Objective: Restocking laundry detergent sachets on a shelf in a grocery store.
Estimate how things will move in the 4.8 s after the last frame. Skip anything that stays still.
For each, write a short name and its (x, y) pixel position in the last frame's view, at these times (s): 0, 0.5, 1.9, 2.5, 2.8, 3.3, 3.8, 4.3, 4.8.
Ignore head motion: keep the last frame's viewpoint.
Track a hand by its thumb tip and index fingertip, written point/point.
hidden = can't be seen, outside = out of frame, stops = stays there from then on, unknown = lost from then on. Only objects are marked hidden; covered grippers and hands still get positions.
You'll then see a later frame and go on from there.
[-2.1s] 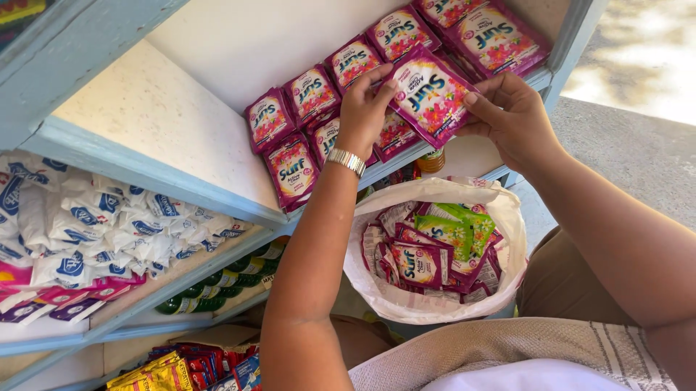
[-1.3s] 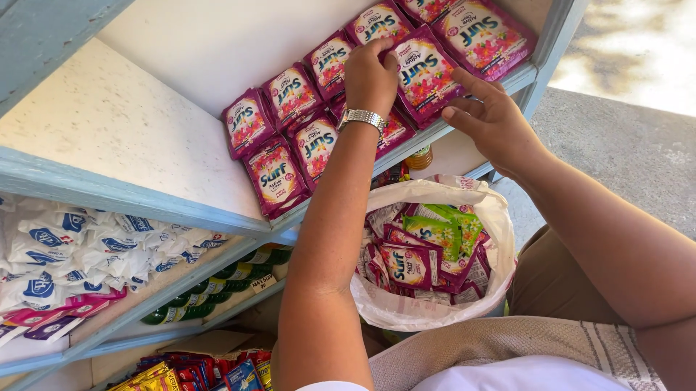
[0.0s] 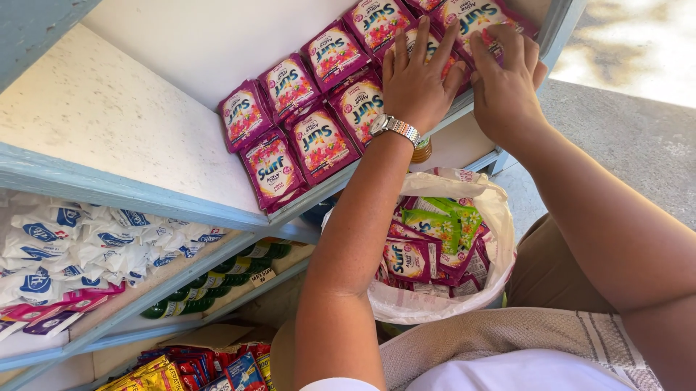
folded magenta Surf sachet strip: (428, 56) (422, 88) stops
magenta Surf sachet strip: (408, 258) (408, 258) (411, 252) (384, 212) (392, 187) (388, 185) (390, 200) (390, 213) (395, 223)
left hand: (458, 67)/(457, 23) (438, 151)/(437, 124) (405, 244)/(402, 235) (347, 201)/(341, 194) (368, 230)/(375, 192) (380, 219)/(378, 197) (379, 214)/(373, 197) (372, 213)/(364, 195) (377, 217)/(367, 209)
right hand: (479, 79)/(474, 45) (453, 104)/(447, 71) (410, 218)/(385, 201) (408, 239)/(393, 218) (424, 204)/(403, 201) (422, 193)/(394, 154) (422, 190)/(405, 162) (414, 201)/(400, 185) (401, 236)/(380, 201)

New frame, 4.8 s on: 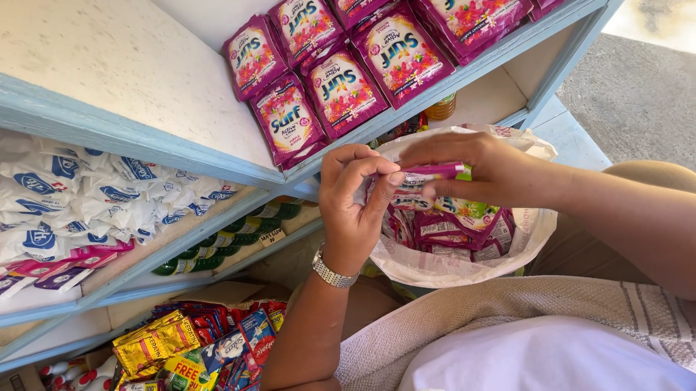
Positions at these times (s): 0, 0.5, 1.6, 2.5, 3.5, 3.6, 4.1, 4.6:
magenta Surf sachet strip: (422, 182) (450, 137) (422, 173) (411, 167) (417, 168) (413, 165) (400, 139) (392, 61)
left hand: (402, 176)/(391, 167) (436, 202)/(437, 182) (363, 144)/(419, 142) (410, 185)/(404, 159) (420, 179)/(421, 157) (419, 177)/(416, 154) (407, 167)/(389, 130) (391, 97)/(369, 58)
right hand: (427, 198)/(405, 160) (465, 111)/(449, 111) (456, 192)/(412, 187) (430, 195)/(417, 135) (444, 157)/(430, 129) (445, 155)/(429, 127) (449, 139)/(441, 118) (450, 86)/(444, 67)

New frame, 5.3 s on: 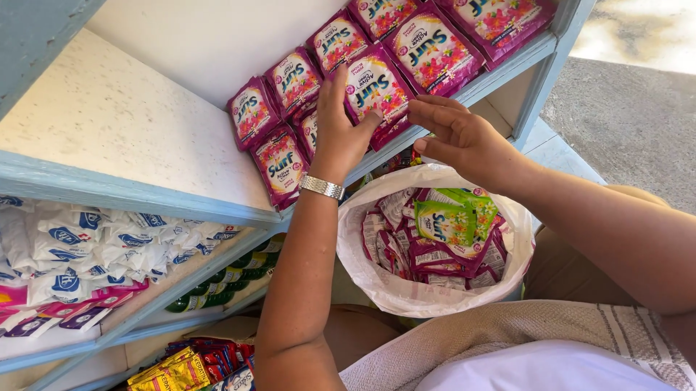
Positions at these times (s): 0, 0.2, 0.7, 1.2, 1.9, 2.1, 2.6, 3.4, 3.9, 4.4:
magenta Surf sachet strip: (373, 91) (382, 91) (381, 93) (387, 104) stops
magenta Surf sachet strip: hidden hidden (375, 235) (375, 235) (375, 235) (375, 235) (361, 210) (344, 242) (340, 363) outside
left hand: (377, 111)/(337, 64) (384, 88)/(377, 53) (400, 93)/(375, 59) (403, 163)/(397, 150) (387, 233)/(387, 236) (397, 236)/(400, 227) (389, 226)/(391, 216) (375, 217)/(377, 207) (356, 206)/(355, 196) (349, 215)/(355, 199)
right hand: (420, 144)/(411, 104) (418, 149)/(410, 102) (418, 146)/(413, 102) (416, 145)/(410, 114) (411, 229)/(387, 219) (409, 222)/(389, 211) (407, 219)/(386, 208) (415, 205)/(385, 189) (413, 236)/(374, 162) (409, 245)/(364, 223)

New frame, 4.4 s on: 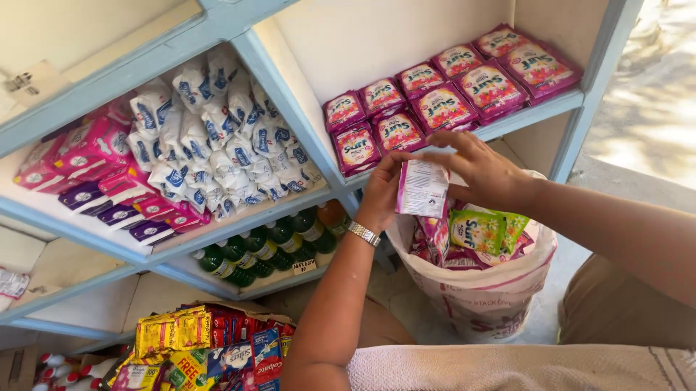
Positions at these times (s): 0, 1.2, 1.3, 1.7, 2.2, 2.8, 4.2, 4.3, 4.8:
magenta Surf sachet strip: (423, 190) (458, 171) (457, 168) (457, 135) (439, 113) (450, 120) (435, 123) (430, 122) (416, 130)
left hand: (408, 166)/(413, 158) (423, 165)/(415, 141) (425, 170)/(422, 147) (421, 171)/(417, 156) (416, 168)/(412, 162) (435, 195)/(433, 173) (396, 159)/(432, 162) (401, 159)/(424, 159) (399, 163)/(409, 162)
right hand: (449, 190)/(426, 150) (460, 153)/(448, 128) (464, 156)/(449, 135) (456, 162)/(444, 147) (440, 176)/(428, 157) (448, 152)/(435, 149) (462, 196)/(410, 189) (462, 200)/(409, 194) (440, 191)/(430, 131)

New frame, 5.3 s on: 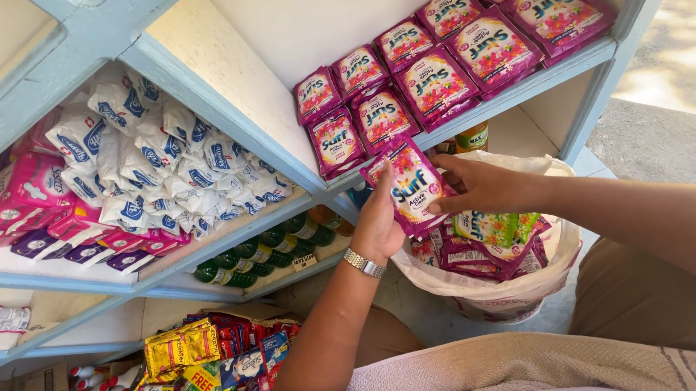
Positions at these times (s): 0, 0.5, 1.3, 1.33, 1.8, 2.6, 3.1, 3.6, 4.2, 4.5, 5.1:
magenta Surf sachet strip: (409, 186) (427, 185) (447, 169) (447, 171) (435, 183) (422, 197) (425, 210) (444, 210) (443, 188) (428, 186) (406, 168)
left hand: (386, 164)/(415, 159) (427, 192)/(437, 177) (417, 184)/(428, 183) (419, 185)/(429, 184) (404, 177)/(408, 168) (434, 206)/(415, 178) (402, 186)/(404, 178) (419, 199)/(430, 199) (407, 177)/(420, 175) (396, 177)/(406, 173) (373, 169)/(374, 154)
right hand: (431, 210)/(419, 172) (440, 158)/(432, 174) (457, 151)/(443, 135) (457, 153)/(443, 135) (457, 165)/(449, 157) (438, 196)/(431, 184) (434, 216)/(427, 212) (436, 196)/(435, 183) (447, 175)/(437, 166) (450, 186)/(431, 166) (443, 179)/(438, 165)

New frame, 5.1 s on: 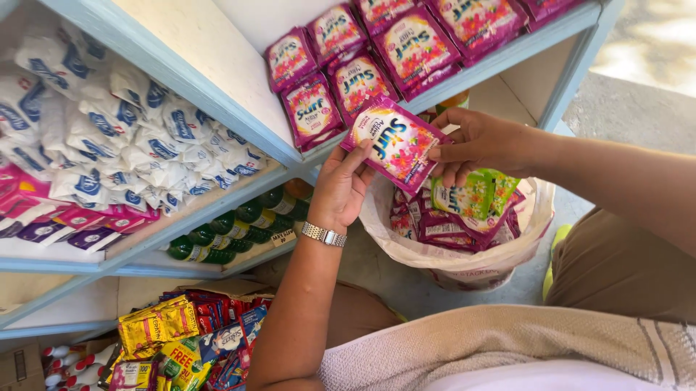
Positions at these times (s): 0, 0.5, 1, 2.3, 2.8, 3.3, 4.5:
magenta Surf sachet strip: (396, 142) (357, 82) (358, 74) (366, 92) stops
green Surf sachet strip: (473, 193) (473, 193) (473, 193) (473, 193) (473, 193) (463, 190) (486, 224)
left hand: (362, 144)/(364, 128) (326, 71)/(318, 63) (336, 59)/(323, 41) (406, 151)/(404, 141) (425, 214)/(425, 181) stops
right hand: (434, 153)/(430, 140) (402, 104)/(393, 85) (385, 134)/(382, 91) (428, 199)/(407, 190) (486, 200)/(477, 200) (474, 196)/(439, 171) (460, 176)/(443, 178)

